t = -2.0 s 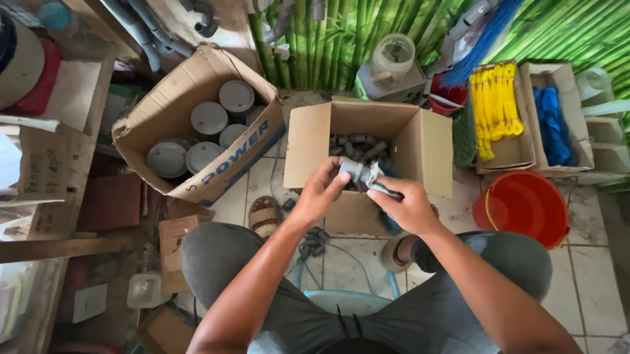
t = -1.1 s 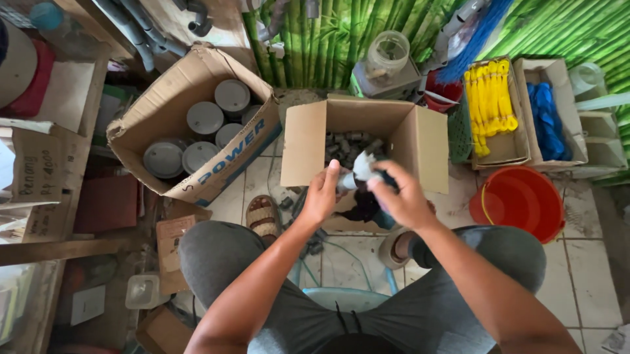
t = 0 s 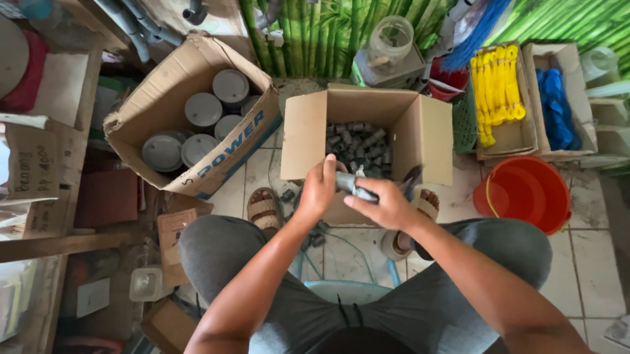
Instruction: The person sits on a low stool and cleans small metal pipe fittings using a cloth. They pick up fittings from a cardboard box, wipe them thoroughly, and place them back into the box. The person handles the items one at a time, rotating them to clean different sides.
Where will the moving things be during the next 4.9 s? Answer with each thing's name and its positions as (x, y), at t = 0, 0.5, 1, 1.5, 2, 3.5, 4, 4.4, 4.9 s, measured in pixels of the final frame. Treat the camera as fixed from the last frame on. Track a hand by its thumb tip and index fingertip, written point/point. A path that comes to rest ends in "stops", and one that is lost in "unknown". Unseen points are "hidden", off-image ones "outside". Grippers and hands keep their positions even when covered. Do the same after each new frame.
grey pipe fitting: (345, 182) (360, 172) (361, 169) (359, 176) (364, 170) (364, 171) (361, 174) (348, 159) (347, 164)
multicoloured cleaning cloth: (372, 193) (381, 174) (378, 187) (377, 190) (388, 180) (388, 181) (386, 179) (404, 188) (403, 170)
left hand: (332, 155)/(346, 172) (351, 163)/(352, 176) (346, 164)/(355, 165) (352, 174)/(354, 171) (350, 166)/(358, 169) (362, 179)/(362, 175) (362, 182)/(357, 169) (344, 171)/(339, 155) (335, 155)/(348, 159)
right hand: (342, 201)/(345, 193) (358, 184)/(363, 182) (364, 181)/(365, 175) (361, 190)/(358, 180) (371, 181)/(368, 174) (369, 184)/(372, 179) (363, 186)/(366, 190) (400, 157)/(396, 160) (393, 165)/(404, 139)

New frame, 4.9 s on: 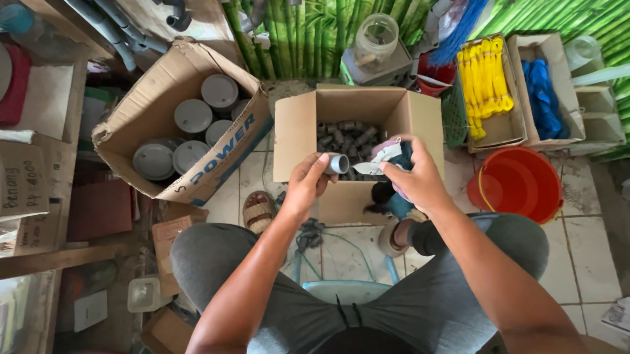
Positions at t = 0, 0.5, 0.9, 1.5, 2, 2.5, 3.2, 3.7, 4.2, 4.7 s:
grey pipe fitting: (337, 164) (335, 166) (337, 167) (341, 168) (339, 176) (332, 174) (348, 179) (345, 175) (342, 185) (328, 181)
multicoloured cleaning cloth: (392, 167) (388, 169) (383, 171) (363, 171) (355, 186) (351, 188) (370, 183) (371, 188) (359, 194) (391, 171)
left hand: (324, 156)/(338, 159) (327, 157)/(340, 169) (327, 156)/(337, 170) (330, 157)/(342, 180) (334, 163)/(335, 173) (337, 168)/(335, 173) (346, 178)/(344, 178) (348, 184)/(343, 167) (338, 171)/(334, 193) (323, 167)/(333, 174)
right hand: (382, 163)/(391, 137) (382, 164)/(385, 157) (377, 159)/(378, 148) (351, 169)/(364, 131) (346, 194)/(351, 143) (349, 205)/(353, 134) (368, 196)/(367, 135) (368, 188)/(358, 151) (360, 204)/(342, 165) (376, 171)/(379, 152)

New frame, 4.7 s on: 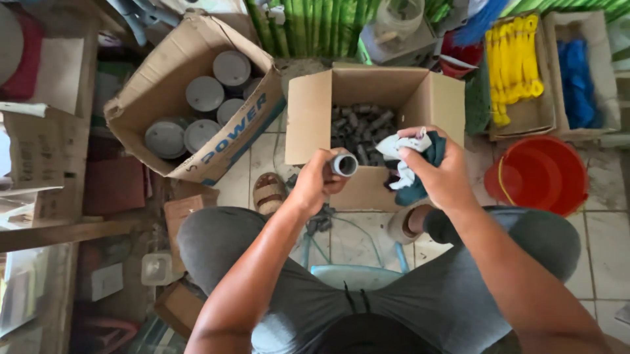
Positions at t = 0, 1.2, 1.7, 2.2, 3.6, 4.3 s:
grey pipe fitting: (343, 165) (352, 157) (350, 163) (353, 173) (421, 119) (383, 152)
multicoloured cleaning cloth: (411, 157) (406, 176) (370, 183) (377, 175) (434, 151) (408, 165)
left hand: (338, 150)/(348, 158) (351, 155)/(349, 148) (348, 154)/(355, 163) (295, 120)/(317, 136) (368, 153)/(374, 154) (364, 164)/(365, 172)
right hand: (395, 157)/(399, 137) (377, 172)/(388, 134) (356, 197)/(353, 172) (354, 175)/(346, 153) (435, 119)/(439, 119) (392, 154)/(397, 150)

